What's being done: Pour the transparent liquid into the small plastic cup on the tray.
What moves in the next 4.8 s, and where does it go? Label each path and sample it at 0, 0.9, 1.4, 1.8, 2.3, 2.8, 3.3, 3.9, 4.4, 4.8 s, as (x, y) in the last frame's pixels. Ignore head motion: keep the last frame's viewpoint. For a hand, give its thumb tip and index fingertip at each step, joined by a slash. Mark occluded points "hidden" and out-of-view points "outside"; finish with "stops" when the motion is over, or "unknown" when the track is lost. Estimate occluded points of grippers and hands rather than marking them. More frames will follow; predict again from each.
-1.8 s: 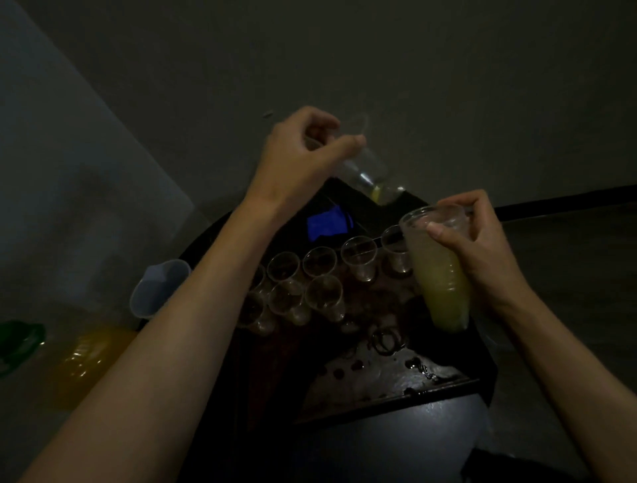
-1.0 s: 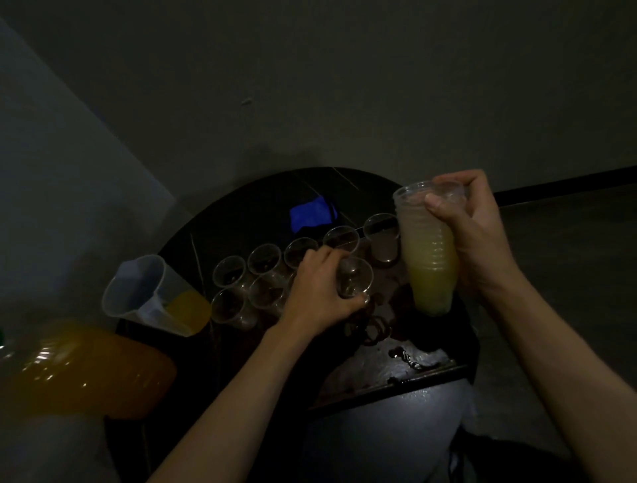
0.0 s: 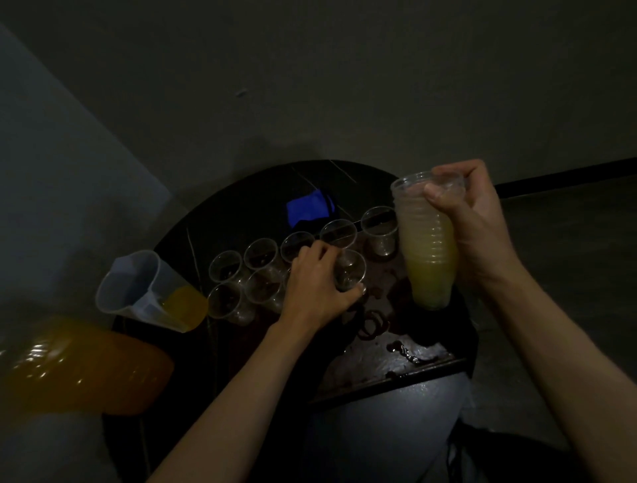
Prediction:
stack of clear plastic cups: (429, 239) (438, 249) (455, 248) (493, 231) (505, 220) (493, 223) (492, 224) (453, 233) (323, 263) (265, 307)
clear plastic cup: hidden hidden (437, 198) (388, 164) (389, 255) (392, 260) stops
left hand: (362, 286)/(342, 257) (435, 198)/(431, 163) (451, 180)/(436, 166) (386, 149)/(370, 121) (409, 272)/(386, 226) (412, 278)/(389, 234) (410, 277)/(381, 227) (456, 260)/(424, 207) (335, 280)/(304, 232) (215, 266)/(226, 237)
right hand: (430, 187)/(437, 167) (434, 184)/(432, 181) (462, 179)/(436, 190) (540, 152)/(498, 159) (557, 144)/(531, 150) (535, 149)/(513, 154) (532, 150)/(512, 156) (481, 163)/(464, 163) (314, 217)/(314, 193) (251, 262)/(249, 244)

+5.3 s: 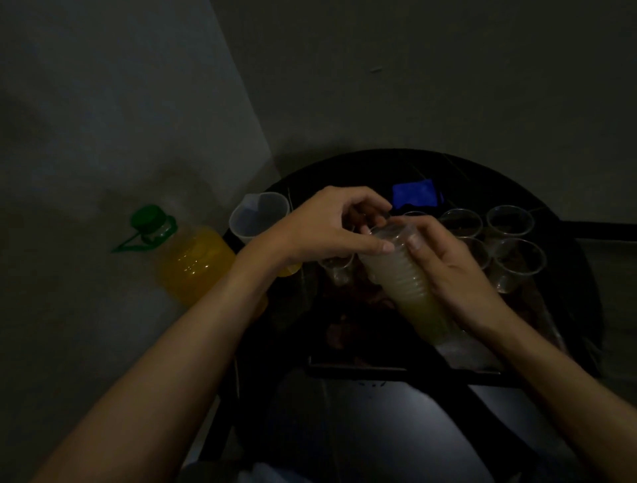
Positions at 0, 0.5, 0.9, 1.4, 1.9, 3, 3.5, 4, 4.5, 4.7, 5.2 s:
stack of clear plastic cups: (408, 284) (406, 285) (406, 287) (434, 276) (446, 267) (448, 267) (442, 285) (459, 287) (484, 267) stops
clear plastic cup: hidden hidden (386, 253) (322, 222) (337, 295) (338, 290) stops
clear plastic cup: hidden hidden hidden hidden hidden hidden hidden (414, 200) (389, 281) (390, 295) (387, 291)
left hand: (390, 245)/(390, 209) (391, 246)/(390, 220) (387, 244)/(386, 222) (320, 217)/(312, 192) (356, 311)/(337, 275) (364, 285)/(335, 262) (433, 248)/(427, 215) (390, 188)/(384, 162) (397, 301)/(385, 252) (400, 316)/(386, 268) (397, 310)/(383, 267)
right hand: (408, 238)/(389, 224) (404, 242)/(385, 227) (398, 246)/(383, 231) (437, 228)/(423, 215) (459, 216)/(440, 204) (458, 216)/(442, 204) (443, 233)/(425, 227) (453, 240)/(440, 225) (497, 211)/(486, 202) (498, 212)/(487, 203) (509, 216)/(484, 202)

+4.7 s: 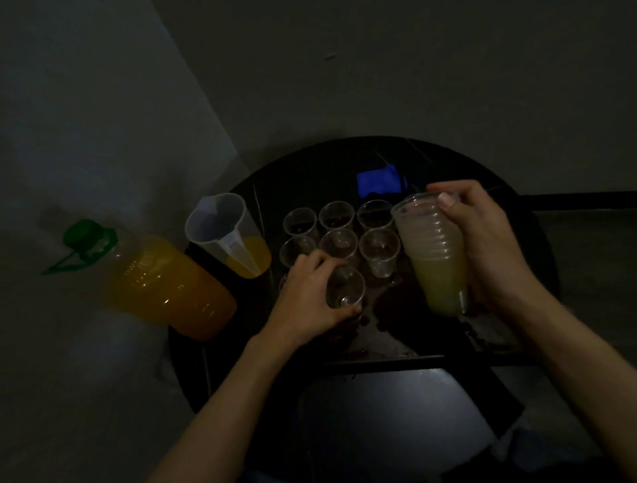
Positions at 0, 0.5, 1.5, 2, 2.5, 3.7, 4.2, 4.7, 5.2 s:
stack of clear plastic cups: (435, 254) (433, 255) (425, 259) (429, 264) (439, 267) (495, 243) (500, 244) (496, 245) (492, 244)
clear plastic cup: hidden hidden hidden hidden hidden (393, 263) (393, 286) (389, 289) (395, 290)
left hand: (362, 309)/(347, 261) (360, 302)/(345, 260) (290, 201)/(304, 204) (417, 222)/(410, 193) (415, 227)/(424, 190) (399, 289)/(399, 229) (402, 308)/(401, 250) (396, 310)/(393, 257) (414, 265)/(398, 233)
right hand: (441, 195)/(431, 187) (446, 200)/(427, 186) (435, 205)/(422, 192) (430, 208)/(421, 206) (429, 223)/(420, 204) (501, 186)/(503, 175) (513, 189)/(507, 174) (506, 188)/(504, 177) (502, 187)/(497, 176)

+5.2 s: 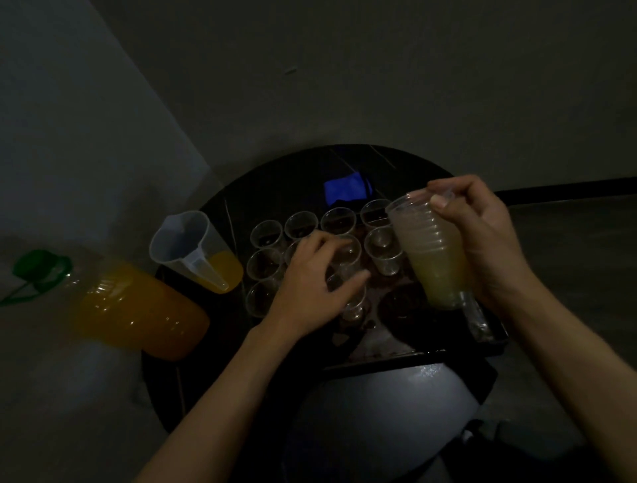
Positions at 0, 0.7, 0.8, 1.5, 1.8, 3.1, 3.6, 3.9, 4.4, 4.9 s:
stack of clear plastic cups: (430, 248) (426, 233) (428, 236) (471, 233) (490, 220) (481, 224) (477, 226) (468, 240) (482, 250) (504, 246)
clear plastic cup: hidden hidden hidden (375, 166) (386, 246) (394, 289) stops
clear plastic cup: hidden hidden hidden hidden hidden hidden hidden hidden (498, 218) (504, 151)
left hand: (367, 272)/(354, 241) (415, 198)/(404, 169) (418, 197)/(407, 170) (351, 139)/(339, 122) (399, 258)/(384, 216) (405, 302)/(392, 269) (412, 257)/(396, 240) (449, 180)/(449, 174) (476, 207)/(451, 175) (444, 132)/(415, 108)
right hand: (430, 195)/(431, 184) (436, 191)/(436, 163) (435, 191)/(432, 167) (486, 177)/(477, 161) (518, 159)/(505, 152) (506, 165)/(487, 161) (500, 165)/(482, 166) (485, 187)/(464, 188) (490, 196)/(472, 200) (518, 190)/(500, 192)

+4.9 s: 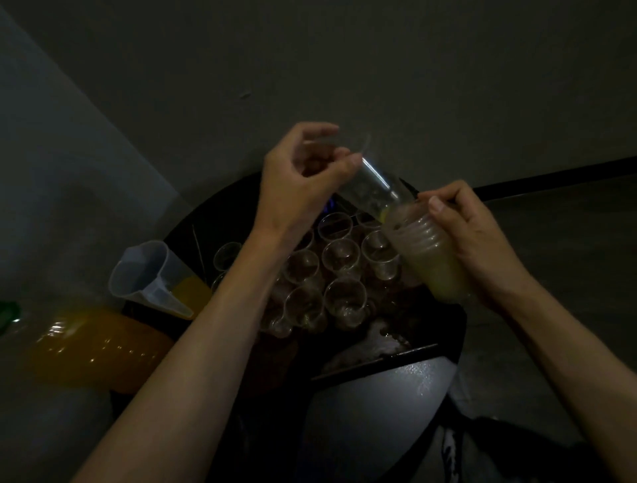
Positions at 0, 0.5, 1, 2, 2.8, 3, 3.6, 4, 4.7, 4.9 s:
stack of clear plastic cups: (428, 252) (472, 227) (464, 228) (462, 229) (396, 240) (346, 263) (250, 322) (243, 324) (268, 302) (271, 302)
clear plastic cup: (366, 181) (381, 257) (392, 297) (391, 286) (321, 315) stops
clear plastic cup: hidden hidden hidden hidden hidden hidden hidden (199, 314) (166, 375) (193, 383)
left hand: (357, 155)/(336, 132) (397, 273)/(384, 225) (403, 314)/(392, 273) (401, 299)/(389, 271) (306, 257)/(305, 240) (285, 244)/(287, 216) (220, 299)/(233, 268) (207, 300)/(216, 277) (184, 391)/(178, 331) (217, 400)/(201, 342)
right hand: (431, 201)/(421, 203) (498, 163)/(485, 174) (489, 165)/(475, 176) (484, 167)/(474, 178) (405, 182)/(400, 191) (339, 207)/(336, 209) (220, 280)/(230, 277) (216, 292)/(230, 286) (254, 261)/(258, 245) (257, 258)/(260, 243)

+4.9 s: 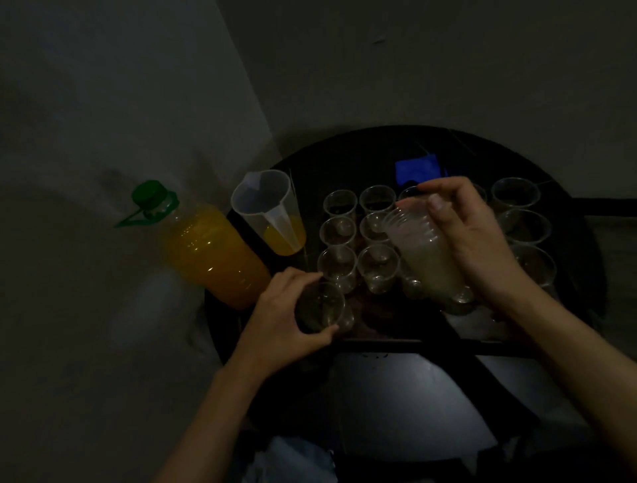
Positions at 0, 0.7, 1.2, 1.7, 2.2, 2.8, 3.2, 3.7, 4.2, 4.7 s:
stack of clear plastic cups: (424, 251) (431, 250) (432, 249) (432, 257) (444, 257) (474, 224) (494, 209) (498, 211) (494, 213) (490, 212)
clear plastic cup: (323, 309) (336, 309) (336, 305) (344, 305) (344, 305) (344, 305) hidden hidden hidden hidden
clear plastic cup: hidden hidden hidden hidden (424, 233) (379, 134) (386, 256) (383, 301) stops
left hand: (338, 331)/(324, 274) (355, 326)/(327, 260) (356, 325)/(328, 267) (428, 220)/(419, 182) (436, 201)/(417, 203) (369, 104)/(349, 87) (405, 275)/(389, 224) (403, 319)/(386, 278) (399, 324)/(384, 279) (406, 301)/(383, 270)
right hand: (431, 200)/(422, 189) (440, 194)/(429, 186) (444, 192)/(431, 184) (430, 205)/(421, 204) (442, 212)/(425, 201) (489, 178)/(492, 159) (527, 161)/(535, 137) (539, 158)/(526, 146) (527, 163)/(521, 148) (520, 167)/(519, 155)

